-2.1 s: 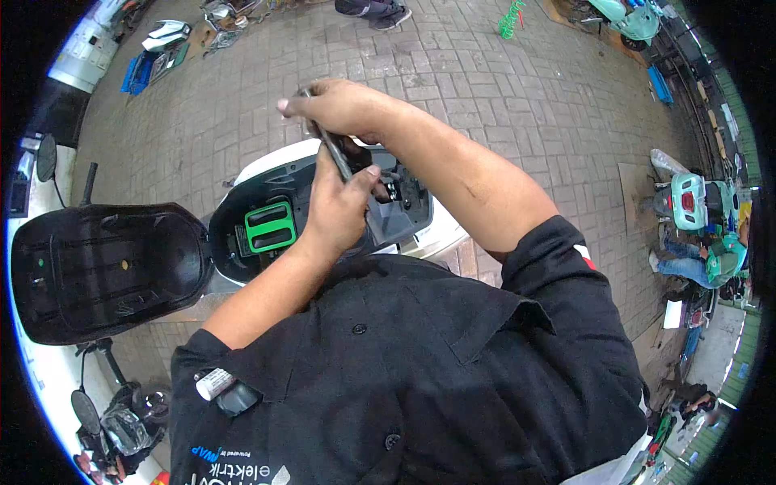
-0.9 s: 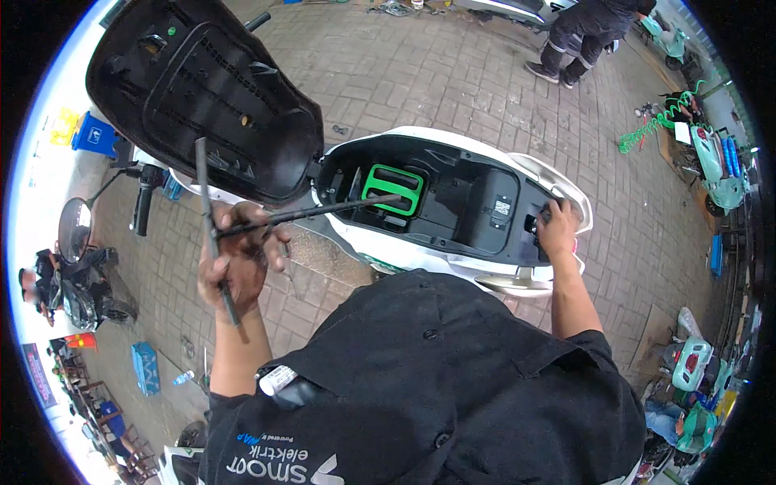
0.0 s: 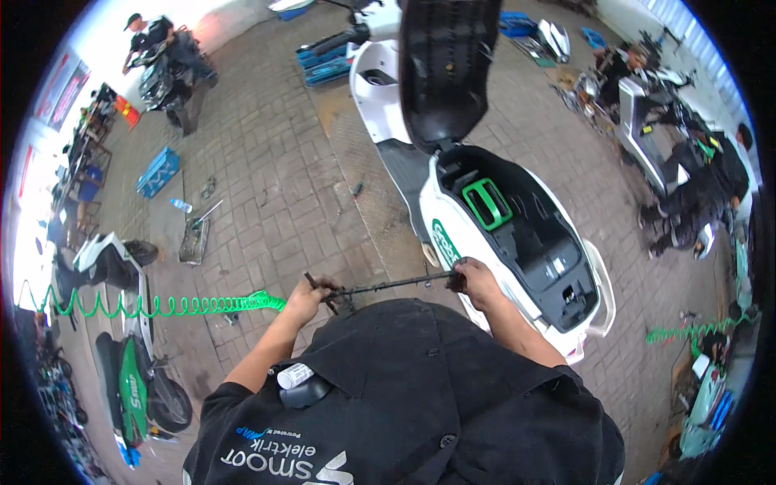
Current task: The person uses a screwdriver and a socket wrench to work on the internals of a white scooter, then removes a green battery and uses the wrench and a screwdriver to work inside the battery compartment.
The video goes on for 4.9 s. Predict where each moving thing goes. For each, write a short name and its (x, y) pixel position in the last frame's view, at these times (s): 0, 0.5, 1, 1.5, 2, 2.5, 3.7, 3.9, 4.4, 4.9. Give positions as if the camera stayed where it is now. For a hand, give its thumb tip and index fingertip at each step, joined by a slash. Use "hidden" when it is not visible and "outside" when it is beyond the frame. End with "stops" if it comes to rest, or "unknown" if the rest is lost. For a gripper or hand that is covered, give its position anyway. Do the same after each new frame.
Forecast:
black T-handle socket wrench: (381, 286) (296, 282) (278, 257) (263, 164) (256, 91) hidden (328, 61) (333, 70) stops
left hand: (327, 291)/(337, 284) (255, 295)/(262, 289) (255, 237)/(254, 234) (229, 163)/(233, 169) (236, 84)/(229, 95) (209, 120)/(205, 128) (317, 59)/(318, 60) (322, 67)/(322, 68) (311, 71)/(307, 73) (306, 83)/(304, 86)
right hand: (457, 263)/(452, 267) (330, 250)/(342, 257) (327, 239)/(333, 238) (283, 140)/(292, 137) (297, 97)/(307, 96) (337, 92)/(344, 95) (315, 54)/(325, 61) stops

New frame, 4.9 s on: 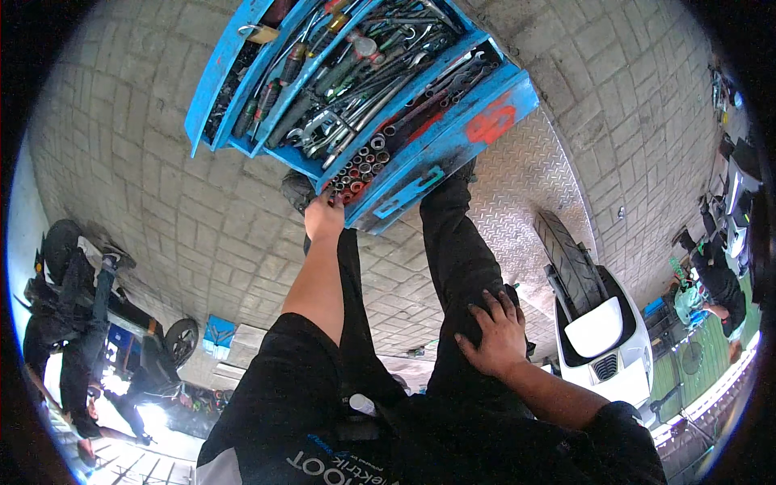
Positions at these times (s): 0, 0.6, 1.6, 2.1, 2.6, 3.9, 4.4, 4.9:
ratchet wrench with dark green grip: hidden hidden hidden hidden hidden (405, 77) (405, 73) (437, 105)
small chrome socket: hidden hidden hidden hidden (325, 192) (351, 252) (360, 249) (356, 254)
left hand: (338, 196)/(330, 191) (348, 196)/(333, 190) (346, 191)/(330, 185) (335, 186)/(329, 190) (335, 184)/(330, 196) (343, 261)/(341, 260) (353, 260)/(350, 257) (351, 264)/(345, 255)
right hand: (461, 338)/(475, 305) (460, 338)/(474, 305) (461, 340)/(474, 307) (466, 339)/(478, 306) (477, 337)/(488, 305) (438, 52)/(431, 44) (449, 53)/(427, 41) (468, 103)/(465, 81)

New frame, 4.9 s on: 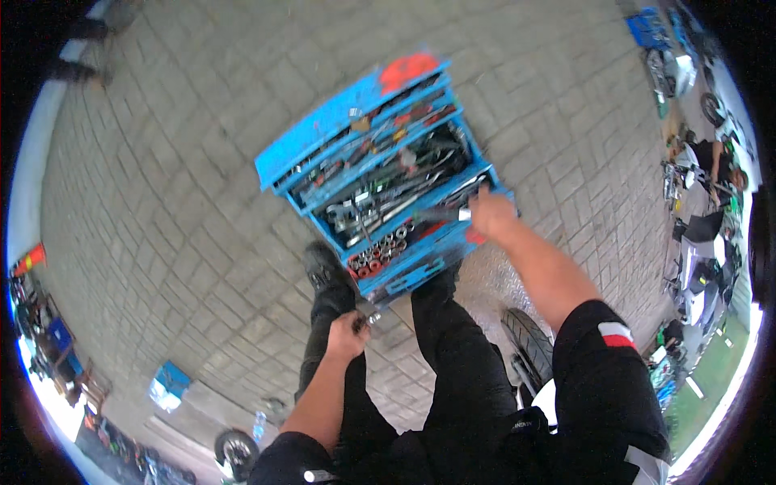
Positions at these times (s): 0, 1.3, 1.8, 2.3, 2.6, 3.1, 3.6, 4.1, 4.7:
ratchet wrench with dark green grip: (451, 215) outside outside outside outside outside (574, 477) stops
small chrome socket: (372, 318) outside outside outside outside (561, 483) (571, 477) (578, 477) (590, 471)
left hand: (367, 325)/(362, 318) outside outside outside outside (563, 483)/(558, 482) (572, 476)/(569, 474) (579, 477)/(575, 474) (597, 469)/(589, 467)
right hand: (473, 215)/(472, 200) outside outside outside outside outside (576, 477)/(573, 476) (584, 477)/(582, 475) (586, 477)/(584, 473)

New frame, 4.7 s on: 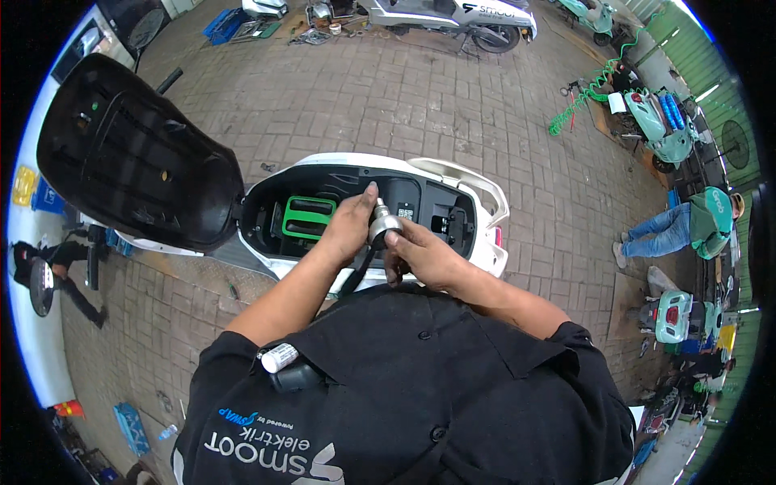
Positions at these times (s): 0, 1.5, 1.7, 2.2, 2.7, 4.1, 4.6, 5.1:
ratchet wrench with dark green grip: (367, 258) (490, 229) (494, 229) (488, 235) (482, 255) (463, 244) (476, 208) (473, 235)
left hand: (371, 182)/(383, 212) (361, 264)/(368, 241) (358, 275)/(354, 254) (364, 275)/(357, 256) (365, 275)/(358, 255) (471, 203)/(473, 185) (458, 191)/(461, 184) (449, 233)/(453, 203)
right hand: (384, 232)/(373, 235) (458, 231)/(468, 213) (465, 235)/(469, 211) (463, 219)/(478, 206) (457, 223)/(481, 220) (472, 257)/(472, 253) (488, 204)/(482, 196) (489, 242)/(487, 238)

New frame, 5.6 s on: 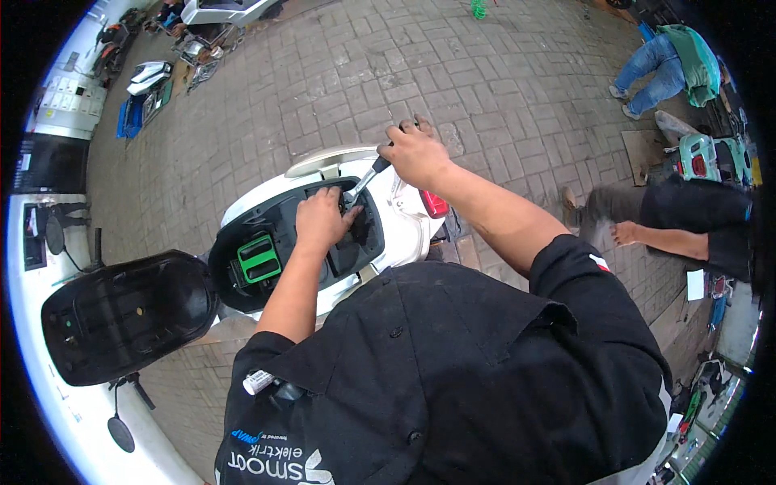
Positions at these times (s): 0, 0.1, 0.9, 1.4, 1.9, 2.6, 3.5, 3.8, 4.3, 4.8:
ratchet wrench with dark green grip: (372, 172) (372, 178) (372, 179) (331, 151) (376, 177) (368, 194) (341, 152) (378, 209) (382, 207) (366, 176)
left hand: (352, 212)/(339, 190) (348, 215)/(341, 192) (342, 219)/(330, 194) (342, 205)/(319, 192) (346, 215)/(331, 195) (340, 223)/(327, 201) (343, 203)/(323, 189) (343, 225)/(337, 200) (338, 224)/(336, 195) (343, 212)/(323, 194)
right hand: (397, 159)/(391, 155) (398, 167)/(389, 158) (463, 190)/(460, 161) (466, 202)/(463, 179) (468, 220)/(466, 202) (464, 225)/(463, 208) (472, 224)/(470, 209) (473, 228)/(474, 214) (477, 224)/(478, 211) (477, 221)/(478, 209)

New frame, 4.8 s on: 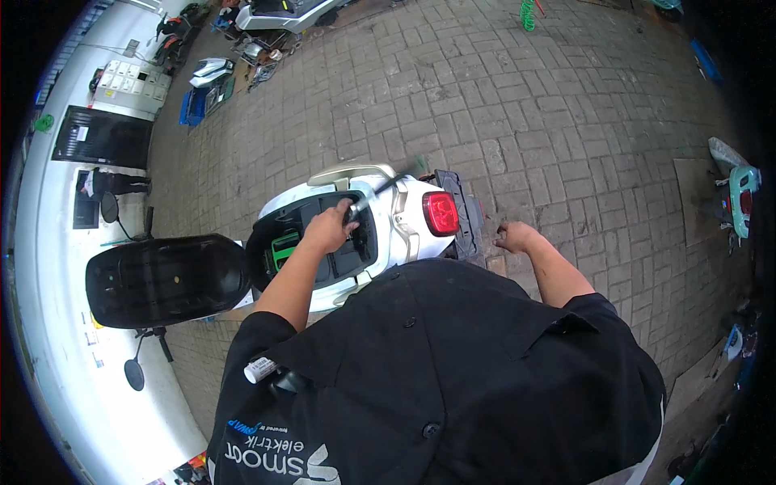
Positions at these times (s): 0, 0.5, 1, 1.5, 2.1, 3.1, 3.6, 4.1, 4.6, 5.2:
ratchet wrench with dark green grip: (381, 189) (368, 170) (364, 169) (360, 166) (388, 184) (364, 171) (360, 168) (370, 170) (290, 228) (311, 301)
left hand: (354, 221)/(341, 203) (354, 215)/(337, 201) (359, 216)/(343, 202) (364, 212)/(343, 205) (361, 220)/(345, 206) (364, 213)/(343, 207) (361, 212)/(340, 205) (346, 214)/(331, 198) (311, 265)/(311, 262) (316, 310)/(314, 304)
right hand: (495, 244)/(501, 231) (499, 245)/(505, 233) (507, 247)/(514, 236) (509, 240)/(516, 231) (513, 243)/(520, 235) (514, 242)/(521, 235) (515, 245)/(523, 237) (515, 241)/(522, 235) (392, 231)/(386, 219) (372, 211)/(375, 205)

